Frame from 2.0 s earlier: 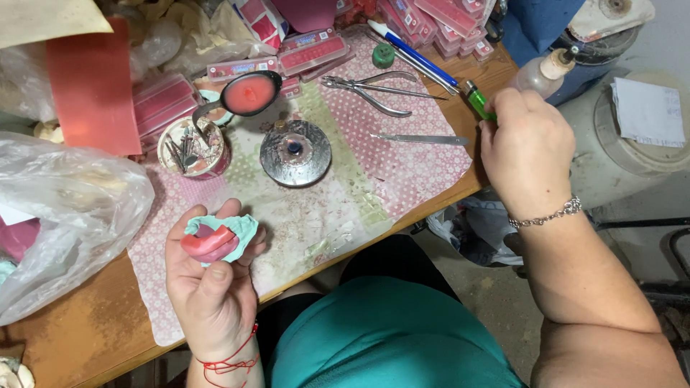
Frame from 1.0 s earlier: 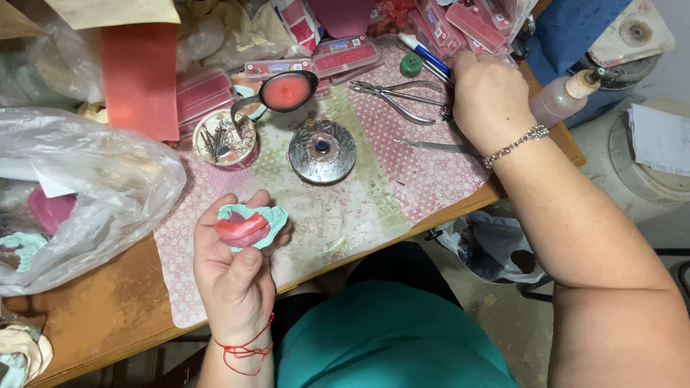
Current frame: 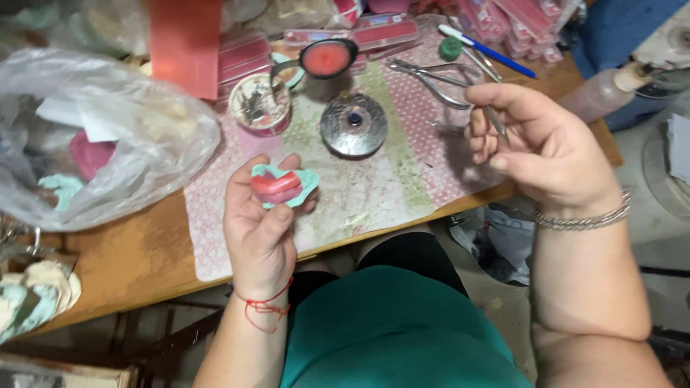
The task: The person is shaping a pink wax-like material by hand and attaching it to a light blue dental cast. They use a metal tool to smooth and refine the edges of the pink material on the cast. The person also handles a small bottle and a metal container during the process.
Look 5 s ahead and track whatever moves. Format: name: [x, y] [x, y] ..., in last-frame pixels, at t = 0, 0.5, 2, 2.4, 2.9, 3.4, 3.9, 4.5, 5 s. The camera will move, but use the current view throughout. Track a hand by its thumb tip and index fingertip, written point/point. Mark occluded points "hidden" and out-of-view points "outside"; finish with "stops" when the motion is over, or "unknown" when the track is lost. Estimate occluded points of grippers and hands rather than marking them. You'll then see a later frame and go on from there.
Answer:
metal wax spatula: [494, 116] [382, 191] [404, 154] [408, 144] [405, 140] [401, 141] [391, 135] [393, 134] [397, 41]
right hand: [491, 158]/[475, 94] [407, 180]/[402, 166] [385, 135]/[386, 125] [392, 128]/[393, 121] [390, 126]/[391, 120] [384, 127]/[385, 118] [380, 125]/[378, 112] [389, 125]/[385, 113] [386, 41]/[393, 33]

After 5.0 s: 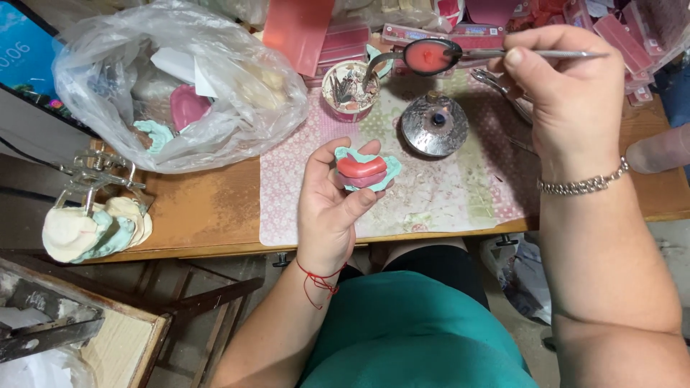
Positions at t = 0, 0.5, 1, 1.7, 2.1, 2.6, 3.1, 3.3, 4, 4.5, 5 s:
light blue dental cast with pink wax: [365, 169] [367, 170] [364, 168] [113, 263] outside [142, 244] [203, 210] [220, 201] [192, 213] [192, 210] [194, 208]
metal wax spatula: [525, 54] [524, 55] [514, 141] [472, 167] [472, 167] [472, 167] [472, 167] [472, 167] hidden hidden hidden
left hand: [375, 193]/[347, 147] [375, 194]/[348, 148] [376, 191]/[345, 143] [121, 277]/[77, 231] outside [147, 252]/[112, 222] [216, 209]/[218, 192] [219, 217]/[211, 189] [174, 233]/[188, 222] [180, 233]/[195, 222] [180, 232]/[198, 221]
right hand: [503, 53]/[511, 47] [521, 42]/[511, 44] [521, 147]/[524, 137] [344, 276]/[323, 227] [187, 292]/[178, 205] [256, 184]/[219, 185] [249, 180]/[232, 180] [250, 185]/[229, 188] [247, 196]/[203, 210] [258, 190]/[209, 213] [258, 192]/[211, 212]

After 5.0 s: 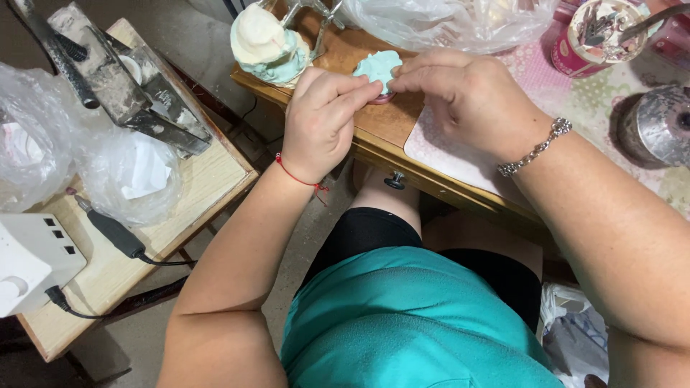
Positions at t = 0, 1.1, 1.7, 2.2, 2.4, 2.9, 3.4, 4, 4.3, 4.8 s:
left hand: [351, 90]/[378, 87] [351, 90]/[379, 88] [357, 89]/[386, 88] [352, 90]/[388, 88] [354, 89]/[387, 88] [357, 87]/[387, 89] [356, 88]/[388, 88] [335, 108]/[351, 70] stops
right hand: [442, 92]/[392, 85] [443, 94]/[391, 88] [442, 86]/[400, 76] [442, 91]/[398, 78] [441, 95]/[399, 79] [439, 101]/[398, 79] [437, 90]/[400, 81] [421, 89]/[398, 78] [434, 86]/[396, 84] [441, 92]/[396, 83]

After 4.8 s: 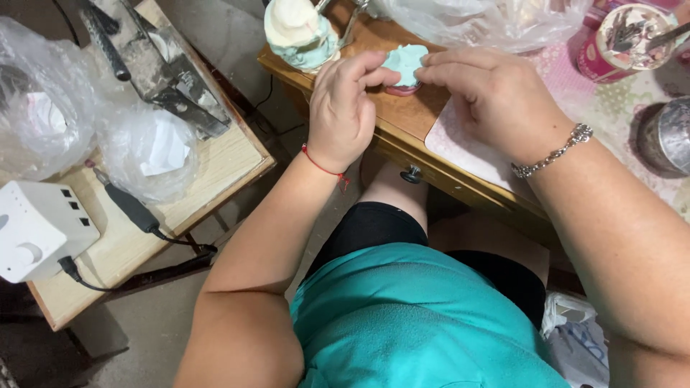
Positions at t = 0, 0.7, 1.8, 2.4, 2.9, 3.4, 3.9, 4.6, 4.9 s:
light blue dental cast with pink wax: [404, 68] [424, 61] [424, 61] [424, 61] [424, 61] [405, 71] [449, 64] outside outside
round metal alcohol burner: [668, 137] [668, 137] outside outside outside stops
pink cup with attached wax ladle: [626, 42] [626, 42] [633, 79] [633, 80] [611, 67] stops
left hand: [360, 95]/[379, 60] [474, 100]/[515, 87] [610, 96]/outside [597, 113]/outside [482, 52]/outside [408, 109]/[409, 56] [450, 95]/[452, 32] [663, 236]/outside [656, 246]/outside
right hand: [465, 87]/[421, 75] [580, 156]/[562, 125] [661, 172]/outside [669, 168]/outside outside outside outside outside outside

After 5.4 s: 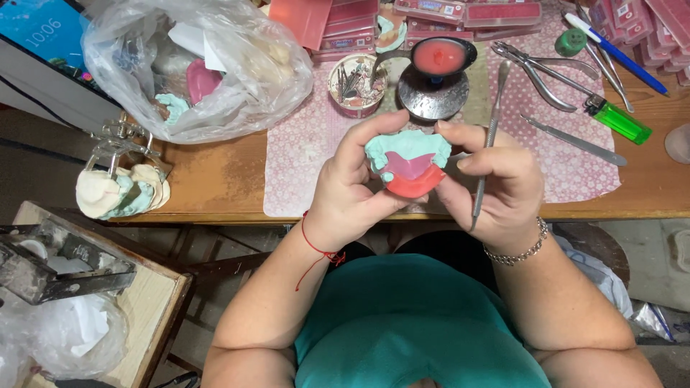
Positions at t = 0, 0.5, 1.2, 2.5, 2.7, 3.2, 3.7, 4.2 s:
light blue dental cast with pink wax: [409, 162] [408, 157] [392, 160] [384, 110] [381, 105] [360, 81] [356, 78] [349, 72]
metal wax spatula: [489, 142] [479, 144] [499, 132] [505, 95] [504, 95] [506, 94] [507, 102] [591, 97]
left hand: [424, 197]/[398, 119] [426, 195]/[404, 139] [398, 173]/[401, 139] [379, 122]/[387, 88] [383, 115]/[383, 83] [358, 92]/[357, 58] [356, 88]/[353, 53] [356, 83]/[348, 50]
right hand: [438, 182]/[471, 164] [433, 180]/[471, 148] [488, 140]/[477, 112] [504, 85]/[493, 83] [509, 82]/[494, 83] [496, 86]/[492, 79] [519, 82]/[501, 95] [596, 91]/[578, 77]

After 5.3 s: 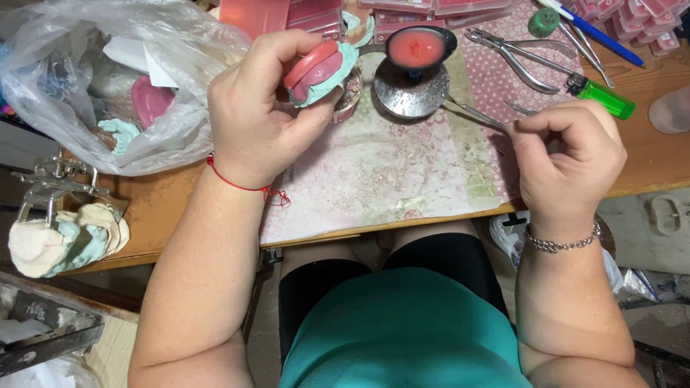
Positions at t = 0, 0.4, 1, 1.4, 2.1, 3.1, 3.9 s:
light blue dental cast with pink wax: [320, 73] [323, 75] [323, 80] [320, 77] [321, 79] [322, 76] [303, 164]
left hand: [329, 86]/[319, 48] [328, 92]/[319, 47] [325, 100]/[321, 53] [329, 89]/[316, 52] [321, 96]/[318, 52] [322, 93]/[318, 50] [287, 161]/[300, 141]
right hand: [523, 118]/[526, 128] [520, 117]/[520, 132] [516, 118]/[513, 126] [517, 119]/[530, 102] [512, 121]/[528, 103] stops

